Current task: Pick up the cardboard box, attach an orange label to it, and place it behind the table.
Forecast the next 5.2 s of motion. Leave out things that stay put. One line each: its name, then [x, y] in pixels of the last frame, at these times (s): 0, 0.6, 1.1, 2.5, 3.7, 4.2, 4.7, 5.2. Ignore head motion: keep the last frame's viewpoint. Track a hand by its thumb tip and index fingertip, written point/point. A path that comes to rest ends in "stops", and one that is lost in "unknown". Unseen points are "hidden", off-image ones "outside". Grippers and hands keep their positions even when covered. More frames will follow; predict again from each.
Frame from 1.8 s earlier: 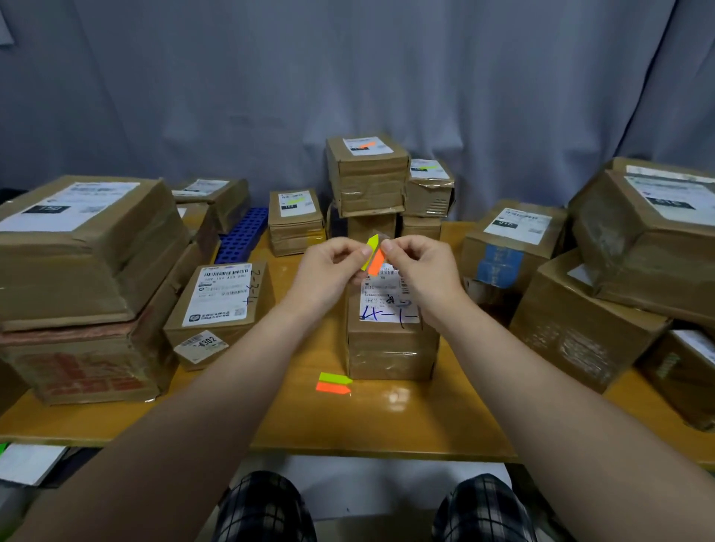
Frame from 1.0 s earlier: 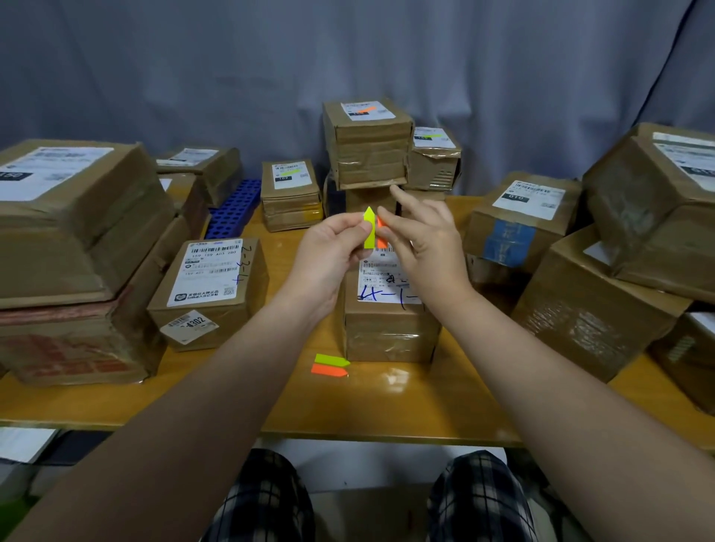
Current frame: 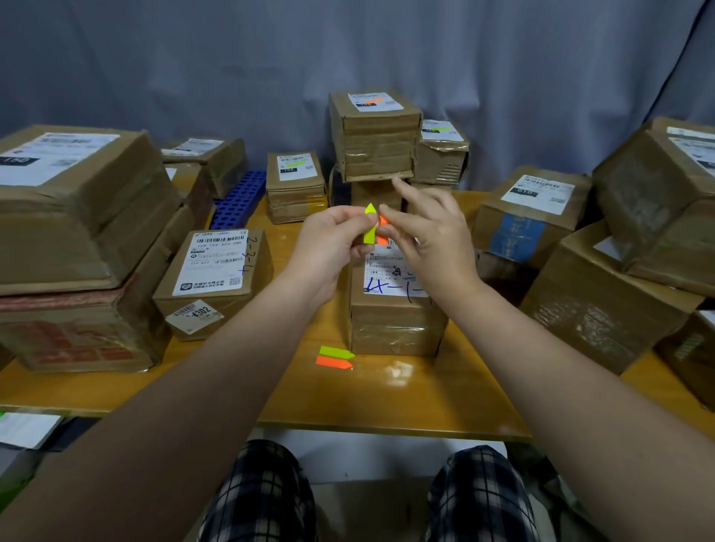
cardboard box marked 4-1 in blue: [397, 304] [397, 304] [397, 304] [403, 257] [404, 255] [400, 222] [261, 86] [297, 141]
pad of yellow and orange arrow labels: [375, 227] [379, 227] [362, 225] hidden hidden hidden [327, 310] [327, 310]
orange arrow label: hidden hidden [370, 221] [402, 235] [389, 246] [393, 216] [248, 64] [291, 118]
left hand: [374, 216]/[380, 216] [380, 215]/[381, 215] [366, 209]/[367, 214] [386, 252]/[358, 217] [397, 250]/[360, 228] [387, 244]/[352, 199] [250, 109]/[217, 112] [288, 128]/[259, 141]
right hand: [382, 225]/[378, 208] [388, 209]/[383, 209] [375, 218]/[371, 212] [412, 225]/[412, 225] [397, 237]/[402, 242] [415, 210]/[428, 207] [333, 107]/[336, 83] [336, 120]/[332, 106]

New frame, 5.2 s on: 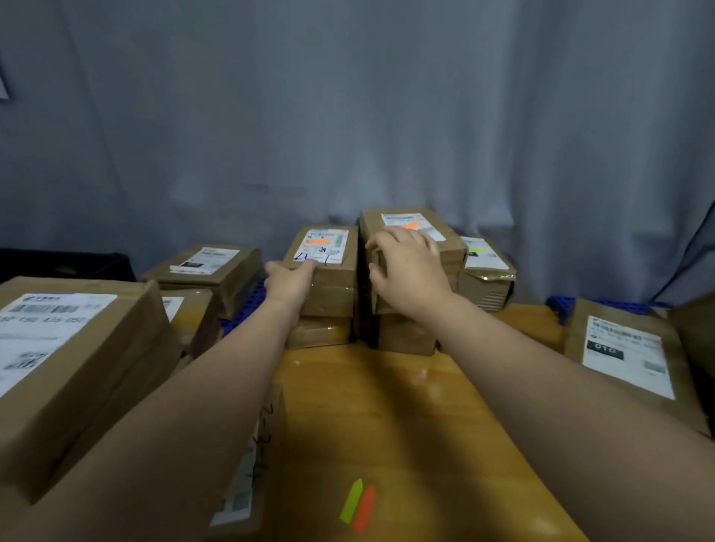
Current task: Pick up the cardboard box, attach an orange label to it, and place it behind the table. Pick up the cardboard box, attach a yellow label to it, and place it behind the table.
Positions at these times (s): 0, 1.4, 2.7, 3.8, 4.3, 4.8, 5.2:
cardboard box with 150 shipping label: [73, 374] [5, 421] [467, 346] outside outside stops
pad of yellow and orange arrow labels: [359, 504] [359, 504] [359, 504] [359, 504] [361, 521] [363, 539] [362, 437]
left hand: [315, 255]/[280, 263] outside [393, 328]/[374, 292] outside outside outside/[347, 514] [369, 444]/[368, 438]
right hand: [373, 258]/[368, 240] [119, 424]/[135, 370] [510, 327]/[537, 279] [525, 468]/[516, 435] [444, 514]/[450, 456] [472, 514]/[476, 474] [414, 470]/[426, 461]

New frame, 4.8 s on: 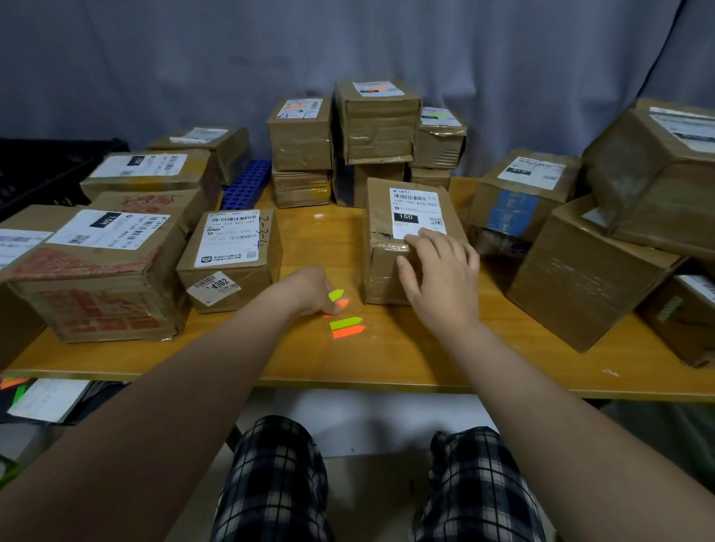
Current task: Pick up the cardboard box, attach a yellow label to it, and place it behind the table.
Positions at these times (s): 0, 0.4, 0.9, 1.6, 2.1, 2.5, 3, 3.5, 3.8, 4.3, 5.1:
cardboard box with 150 shipping label: [411, 237] [411, 237] [411, 237] [411, 237] [411, 237] [411, 237] [411, 237] [411, 237] [390, 234] [406, 182] [407, 177]
pad of yellow and orange arrow labels: [337, 300] [329, 212] [368, 200] [375, 190] [375, 193] [361, 202] [309, 254] [316, 304] stops
yellow arrow label: hidden hidden hidden hidden hidden [363, 176] [376, 212] [400, 225] [413, 202] [407, 185] [405, 178]
left hand: [340, 306]/[327, 289] [333, 214]/[334, 217] [363, 189]/[369, 196] [370, 174]/[381, 172] [367, 177]/[380, 175] [359, 180]/[366, 182] [300, 237]/[302, 244] [318, 237]/[316, 231] [372, 205]/[353, 215] [372, 222]/[349, 189] [370, 222]/[350, 180]
right hand: [402, 257]/[409, 241] [363, 227]/[375, 233] [372, 176]/[369, 188] [378, 170]/[372, 161] [376, 178]/[370, 169] [358, 192]/[361, 191] [385, 204]/[384, 209] [411, 218]/[413, 221] [424, 200]/[419, 200] [421, 180]/[415, 184] [413, 158]/[443, 162]

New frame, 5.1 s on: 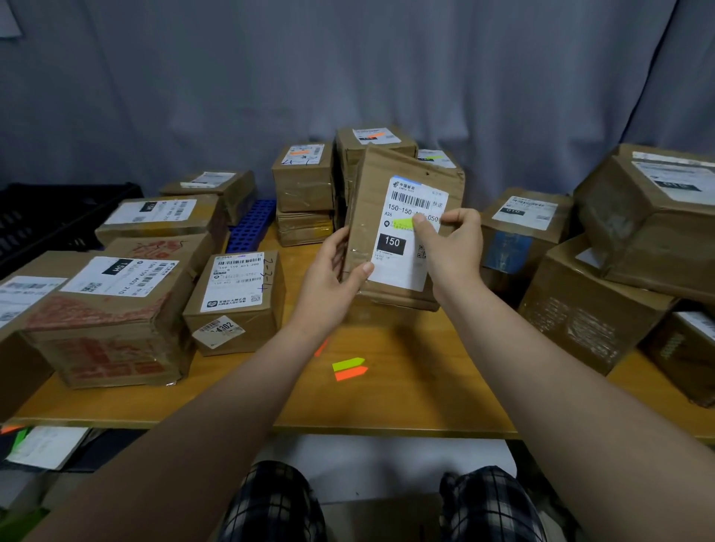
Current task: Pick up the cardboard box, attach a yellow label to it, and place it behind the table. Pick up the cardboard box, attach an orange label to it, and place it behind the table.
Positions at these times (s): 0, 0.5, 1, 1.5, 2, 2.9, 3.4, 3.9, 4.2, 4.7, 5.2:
cardboard box with 150 shipping label: [403, 229] [349, 216] [281, 70] [310, 116] [307, 118] [309, 131] stops
small cardboard box with 4382 sticker: [235, 301] [235, 301] [235, 301] [235, 301] [235, 301] [242, 300] [292, 262] [365, 251] [399, 254] [382, 287] [374, 285]
yellow arrow label: [403, 224] [353, 196] [275, 43] [309, 91] [305, 89] [307, 98] stops
left hand: [370, 267]/[350, 226] [318, 227]/[300, 211] [291, 110]/[262, 67] [303, 118]/[270, 97] [305, 126]/[259, 112] [268, 277]/[244, 265] [263, 276]/[247, 255] [331, 283]/[320, 254] [380, 284]/[363, 251] [356, 369]/[351, 329] [346, 333]/[339, 325]
right hand: [410, 207]/[438, 209] [355, 266]/[373, 206] [316, 104]/[331, 71] [346, 138]/[358, 116] [347, 124]/[357, 99] [311, 273]/[320, 266] [315, 279]/[327, 272] [387, 273]/[400, 256] [418, 267]/[427, 251] [402, 293]/[416, 286] [412, 305]/[430, 290]

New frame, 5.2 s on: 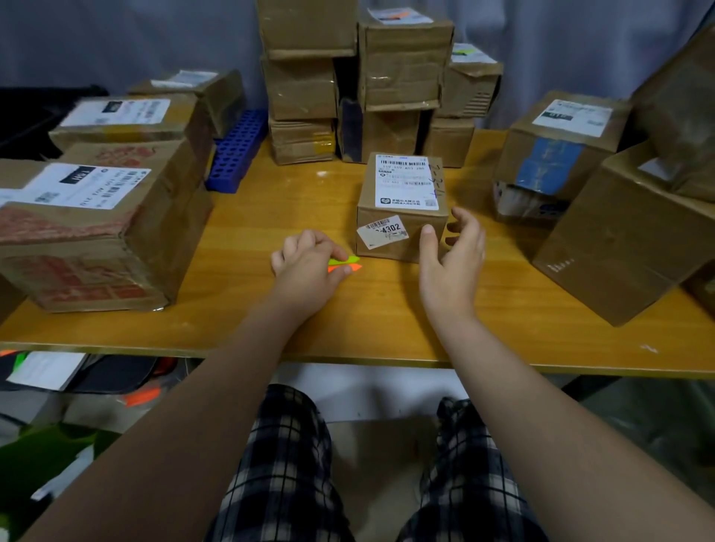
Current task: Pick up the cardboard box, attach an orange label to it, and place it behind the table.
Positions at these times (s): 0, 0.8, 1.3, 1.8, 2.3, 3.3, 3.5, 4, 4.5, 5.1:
pad of yellow and orange arrow labels: hidden [316, 271] [338, 258] [329, 267] stops
pad of yellow and orange arrow labels: [345, 265] [349, 273] [380, 265] [367, 231] [352, 210] [346, 185] [340, 193] [338, 206] [339, 213] [332, 209]
left hand: [351, 260]/[343, 251] [324, 281]/[307, 260] [343, 254]/[348, 264] [352, 224]/[358, 223] [362, 210]/[366, 211] [355, 184]/[357, 183] [350, 194]/[350, 193] [344, 201]/[350, 204] [343, 207]/[348, 211] [345, 207]/[346, 209]
right hand: [429, 227]/[450, 211] [348, 286]/[355, 258] [365, 278]/[381, 272] [359, 240]/[366, 236] [368, 199]/[363, 182] [357, 194]/[358, 181] [349, 211]/[354, 190] [354, 212]/[350, 199] [352, 220]/[351, 200] [345, 214]/[353, 215]

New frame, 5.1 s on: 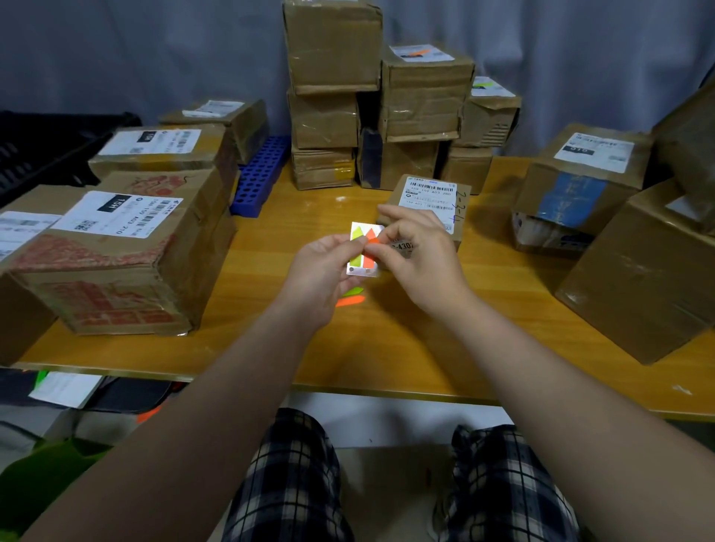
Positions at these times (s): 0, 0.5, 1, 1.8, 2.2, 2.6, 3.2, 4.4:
pad of yellow and orange arrow labels: [363, 248] [357, 227] [357, 227] [364, 229] [354, 235] [349, 233] [334, 260] [329, 266]
orange arrow label: hidden hidden hidden hidden hidden [360, 223] [409, 212] [423, 203]
left hand: [369, 238]/[369, 240] [359, 218]/[358, 218] [354, 215]/[360, 214] [368, 212]/[371, 217] [363, 223]/[363, 225] [356, 218]/[359, 224] [341, 257]/[327, 252] [405, 239]/[378, 211]
right hand: [368, 244]/[376, 246] [374, 224]/[370, 227] [371, 217]/[369, 220] [374, 215]/[373, 220] [369, 221]/[370, 215] [364, 232]/[363, 228] [415, 205]/[414, 209] [415, 197]/[452, 191]

